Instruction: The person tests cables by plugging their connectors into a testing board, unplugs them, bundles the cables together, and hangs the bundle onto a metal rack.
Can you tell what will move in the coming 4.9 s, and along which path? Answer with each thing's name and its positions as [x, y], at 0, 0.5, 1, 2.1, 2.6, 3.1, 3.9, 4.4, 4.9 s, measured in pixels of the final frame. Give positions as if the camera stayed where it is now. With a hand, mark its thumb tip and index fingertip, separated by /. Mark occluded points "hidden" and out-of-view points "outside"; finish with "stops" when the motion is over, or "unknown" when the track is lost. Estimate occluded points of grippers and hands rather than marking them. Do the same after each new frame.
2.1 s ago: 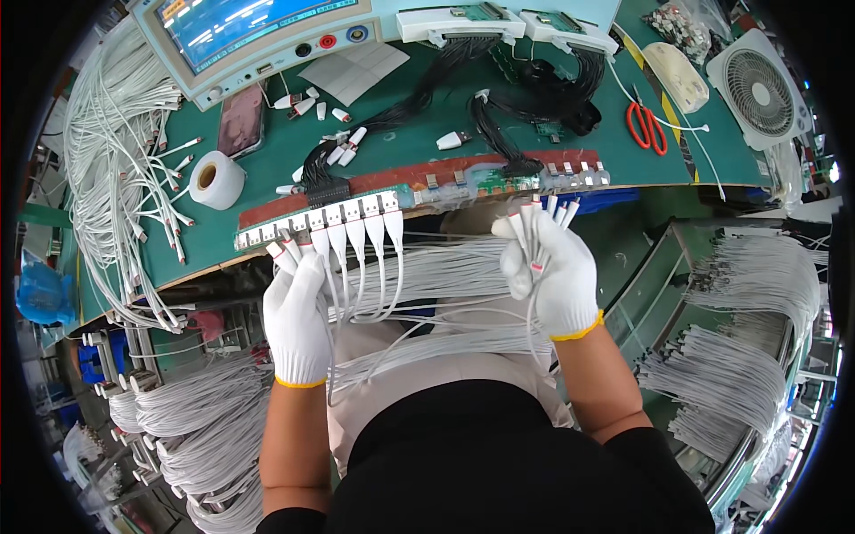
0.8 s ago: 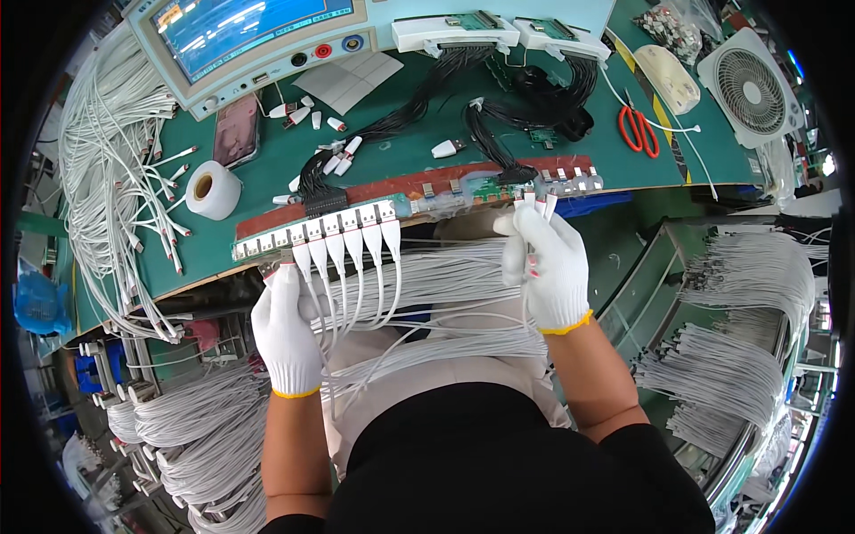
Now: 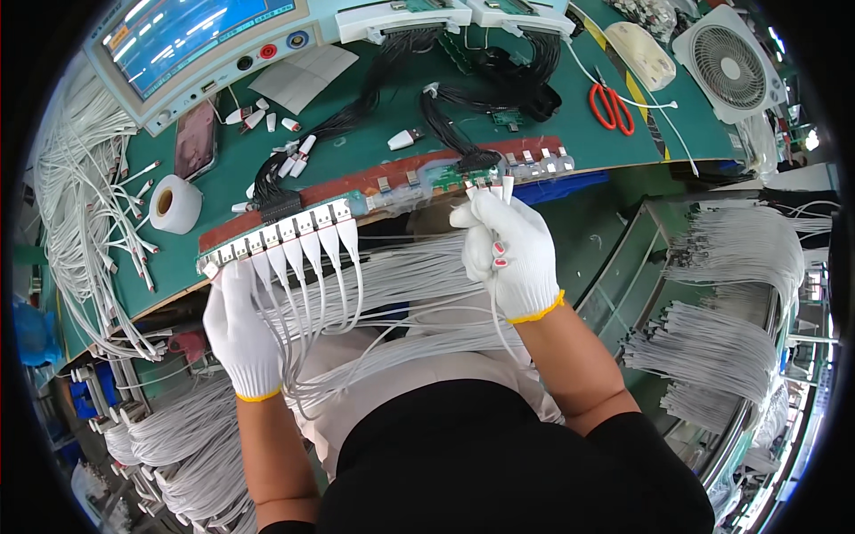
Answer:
bundle of white USB cables: [387, 350] [406, 355] [391, 343] [390, 340] [395, 343] [392, 343] [385, 353] [371, 360] [437, 338]
left hand: [231, 271]/[246, 259] [217, 277]/[241, 263] [232, 274]/[254, 272] [190, 263]/[233, 237] [189, 262]/[233, 236] [188, 264]/[231, 238] [352, 337]/[371, 381] [171, 341]/[229, 387] [257, 369]/[259, 366]
right hand: [486, 195]/[465, 220] [485, 193]/[462, 213] [494, 198]/[474, 217] [486, 187]/[461, 212] [495, 186]/[465, 209] [487, 187]/[461, 214] [554, 196]/[528, 202] [440, 387]/[409, 337] [597, 280]/[598, 272]

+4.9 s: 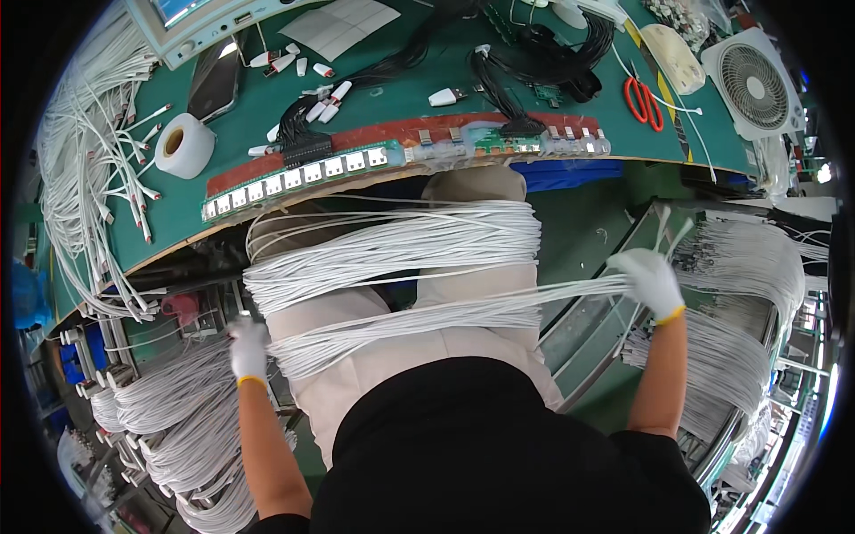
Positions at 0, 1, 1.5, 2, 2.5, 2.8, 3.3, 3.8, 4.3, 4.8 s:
bundle of white USB cables: [448, 310] [419, 319] [439, 316] stops
bundle of white USB cables: [401, 243] [380, 222] [367, 278] [385, 293] [418, 261] [400, 270] [391, 275] [376, 281] [377, 292] [373, 310]
left hand: [254, 330]/[256, 327] [284, 372]/[282, 372] [232, 260]/[262, 255] [59, 329]/[68, 317] [198, 288]/[211, 269] [325, 275]/[330, 251] [324, 284]/[328, 259] [314, 282]/[332, 260] [328, 284]/[346, 264] [317, 304]/[343, 280]
right hand: [612, 270]/[613, 263] [396, 224]/[390, 199] [442, 285]/[428, 256] [628, 206]/[624, 176] [643, 218]/[646, 203] [556, 232]/[557, 205] [420, 347]/[404, 323] [403, 300]/[388, 286] [414, 278]/[382, 270] [410, 288]/[378, 290]

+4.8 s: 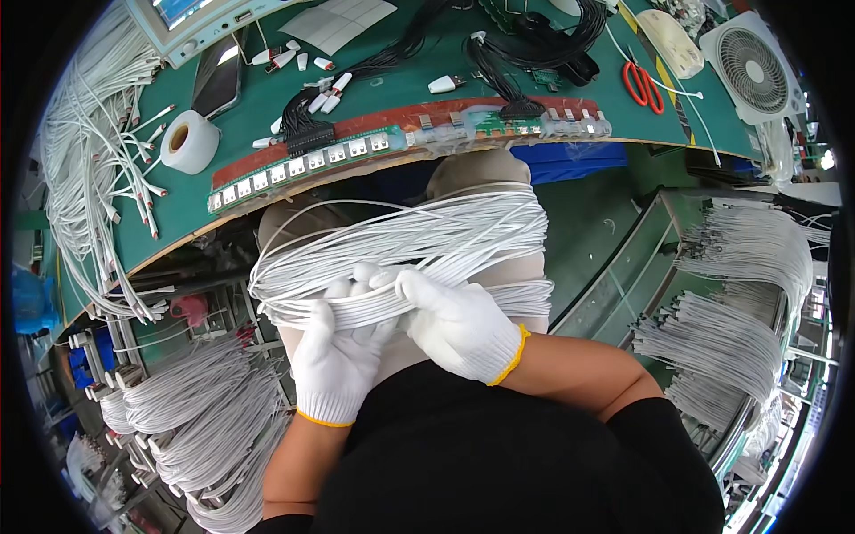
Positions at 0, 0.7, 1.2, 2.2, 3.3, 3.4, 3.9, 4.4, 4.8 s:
bundle of white USB cables: [374, 304] [420, 308] [448, 277] [492, 293] [454, 281] [456, 279] [450, 286] stops
left hand: [314, 299]/[340, 274] [270, 301]/[290, 277] [182, 321]/[193, 301] [198, 337]/[191, 314] [367, 223]/[379, 210] [366, 218]/[378, 207] [361, 219]/[371, 210] [363, 205]/[372, 184] [357, 199]/[366, 182]
right hand: [408, 277]/[376, 282] [594, 204]/[566, 199] [672, 202]/[653, 206] [674, 206]/[662, 200] [521, 168]/[508, 179] [524, 167]/[510, 178] [526, 162]/[509, 172] [532, 162]/[508, 174] [526, 161]/[506, 180]

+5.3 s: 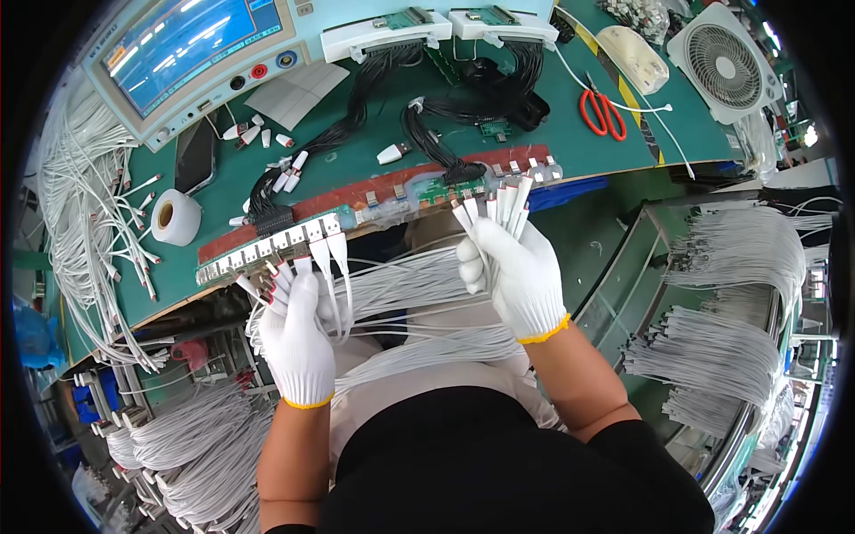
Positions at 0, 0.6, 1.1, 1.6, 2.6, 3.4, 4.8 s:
bundle of white USB cables: [414, 343] [399, 343] [405, 340] [394, 348] stops
left hand: [304, 271]/[315, 266] [291, 291]/[296, 276] [284, 271]/[297, 270] [275, 291]/[294, 296] [262, 285]/[277, 284] [243, 290]/[269, 288] [232, 300]/[268, 313]
right hand: [484, 217]/[470, 219] [489, 229]/[468, 237] [483, 221]/[462, 237] [483, 210]/[463, 224] [487, 206]/[458, 225] [478, 206]/[461, 235] [487, 213]/[467, 238]

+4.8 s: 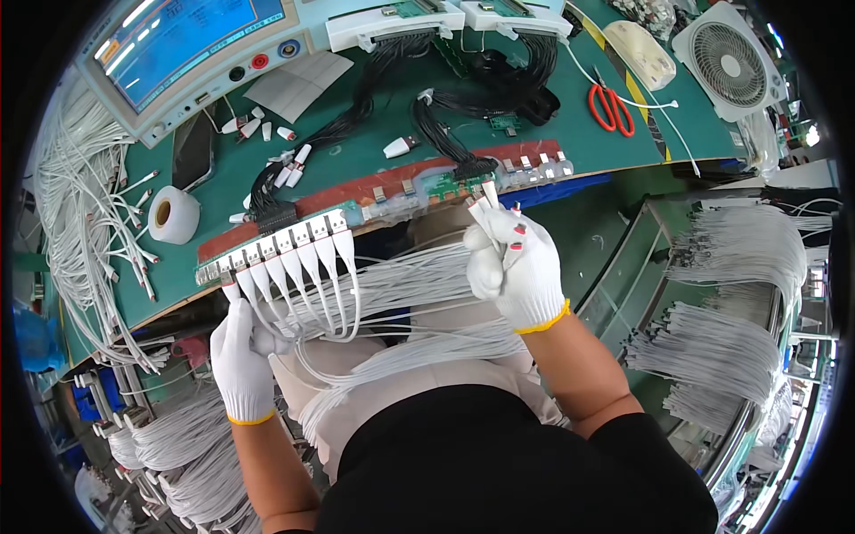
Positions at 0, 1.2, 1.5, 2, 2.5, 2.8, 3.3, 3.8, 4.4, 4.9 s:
bundle of white USB cables: [401, 350] [397, 355] [400, 349] [385, 363] [369, 371] [381, 366] [391, 360] [383, 361] [383, 369] [360, 379]
left hand: [234, 300]/[271, 313] [197, 273]/[214, 256] [196, 272]/[223, 261] [191, 267]/[227, 256] [192, 264]/[234, 254] [197, 264]/[236, 256] [189, 269]/[226, 259] [190, 269]/[225, 256] [190, 267]/[229, 258] [276, 288]/[312, 272]
right hand: [494, 212]/[474, 237] [483, 212]/[468, 231] [484, 212]/[473, 230] [489, 204]/[474, 223] [519, 189]/[479, 212] [582, 198]/[544, 198] [498, 195]/[471, 211] [494, 191]/[466, 217] [488, 188]/[459, 215] [513, 190]/[477, 216]

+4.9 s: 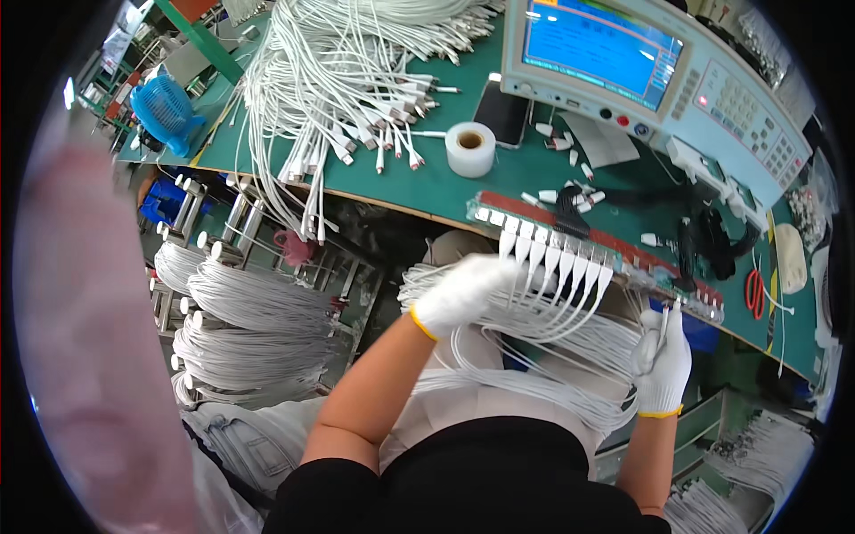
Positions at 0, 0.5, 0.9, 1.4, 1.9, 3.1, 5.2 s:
bundle of white USB cables: [514, 374] [542, 333] [567, 373] [537, 344] [533, 398] [488, 395] [488, 395]
left hand: [521, 265]/[540, 275] [556, 328]/[555, 349] [560, 370]/[558, 388] outside [366, 325]/[365, 322] [247, 162]/[217, 125] unknown
right hand: [683, 310]/[652, 314] [674, 314]/[648, 327] [627, 378]/[650, 339] [612, 407]/[602, 371] [674, 469]/[682, 445] [604, 393]/[604, 362] [557, 428]/[553, 394]

